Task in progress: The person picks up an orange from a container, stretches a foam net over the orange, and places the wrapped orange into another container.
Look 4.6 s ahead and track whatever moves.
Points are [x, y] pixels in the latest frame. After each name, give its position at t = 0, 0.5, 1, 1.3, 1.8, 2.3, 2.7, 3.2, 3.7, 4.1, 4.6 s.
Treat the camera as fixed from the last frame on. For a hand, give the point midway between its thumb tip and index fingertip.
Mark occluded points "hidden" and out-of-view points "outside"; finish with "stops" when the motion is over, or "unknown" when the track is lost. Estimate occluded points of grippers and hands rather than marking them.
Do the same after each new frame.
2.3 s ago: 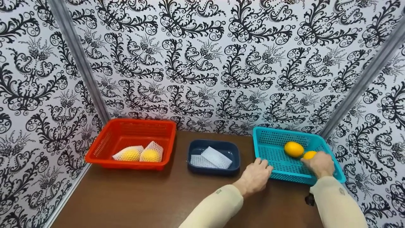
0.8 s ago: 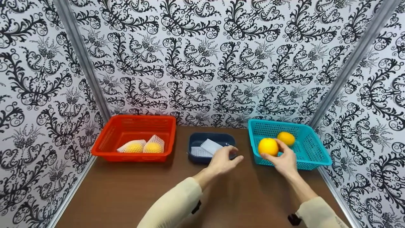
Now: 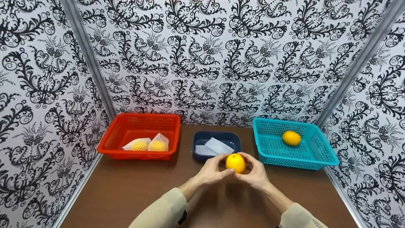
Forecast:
orange: [235, 163] [222, 171] [216, 179] [215, 182] stops
left hand: [235, 165] [222, 174] [217, 181] [216, 184] [217, 186] [217, 185] [215, 179] [212, 161] [211, 149] [211, 146] [215, 147]
right hand: [237, 165] [224, 173] [217, 181] [216, 184] stops

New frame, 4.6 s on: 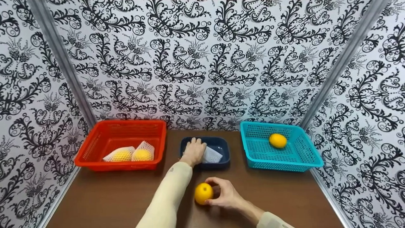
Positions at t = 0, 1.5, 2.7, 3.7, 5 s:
white foam net: [211, 155] [206, 144] [206, 160] [202, 172] [205, 169]
left hand: [203, 153] [197, 143] [198, 158] [196, 152] [203, 160]
right hand: [206, 195] [204, 193] [216, 162] [216, 164] [209, 161]

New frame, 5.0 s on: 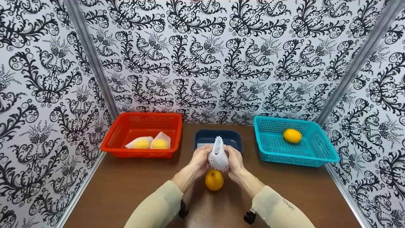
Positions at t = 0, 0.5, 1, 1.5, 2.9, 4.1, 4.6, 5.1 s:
orange: [214, 180] [214, 180] [214, 180] [216, 183] [219, 178] [215, 172] stops
white foam net: [218, 156] [215, 168] [215, 173] [216, 176] [220, 172] [216, 167] stops
left hand: [217, 150] [213, 160] [210, 168] [209, 173] [213, 170] [210, 163] stops
right hand: [222, 151] [220, 163] [222, 168] [222, 172] [231, 168] [226, 164] [226, 165] [228, 167]

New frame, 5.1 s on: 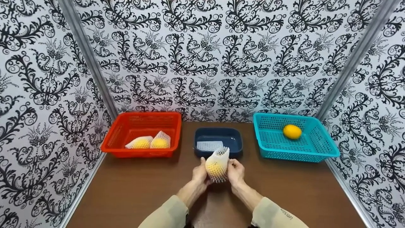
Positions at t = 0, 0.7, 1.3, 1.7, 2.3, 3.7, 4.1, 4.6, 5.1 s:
orange: [216, 169] [217, 167] [213, 166] [210, 166] [207, 161] [210, 165] [212, 163] [211, 162] [207, 160]
white foam net: [217, 165] [217, 163] [214, 163] [210, 163] [209, 161] [210, 164] [212, 163] [211, 159] [207, 158]
left hand: [209, 161] [211, 160] [208, 164] [205, 163] [207, 163] [208, 172] [207, 167] [214, 163] [208, 163]
right hand: [228, 164] [226, 160] [225, 164] [219, 162] [220, 164] [213, 167] [216, 166] [216, 165] [211, 166]

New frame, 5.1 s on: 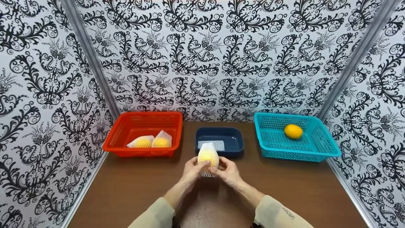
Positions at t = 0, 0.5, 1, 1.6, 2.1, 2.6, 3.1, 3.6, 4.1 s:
orange: [208, 160] [190, 152] [167, 136] [145, 130] [135, 128] [133, 129] [132, 135] [133, 135] hidden
white foam net: [208, 158] [191, 151] [169, 135] [148, 128] [137, 126] [135, 128] [135, 135] [135, 135] hidden
left hand: [209, 162] [193, 154] [170, 138] [147, 132] [136, 130] [132, 133] [132, 136] [131, 138] [139, 135]
right hand: [212, 165] [205, 169] [198, 169] [182, 162] [176, 157] [175, 155] [173, 152] [176, 154] [187, 157]

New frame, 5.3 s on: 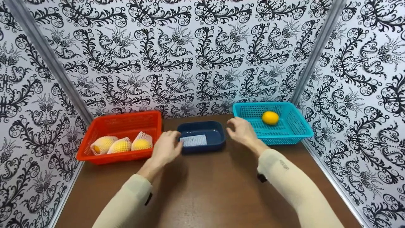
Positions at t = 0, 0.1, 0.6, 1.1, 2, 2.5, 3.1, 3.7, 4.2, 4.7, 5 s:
orange: [270, 118] [270, 118] [270, 118] [270, 118] [270, 118] [270, 118] [267, 119] [266, 122] [264, 121] [259, 112] [248, 117]
left hand: [183, 139] [190, 140] [218, 139] [236, 141] [251, 139] [253, 137] [251, 138] [252, 138] [250, 140] [245, 139] [240, 134]
right hand: [228, 129] [233, 128] [252, 128] [263, 126] [273, 124] [274, 120] [269, 120] [268, 123] [265, 122] [258, 112] [248, 116]

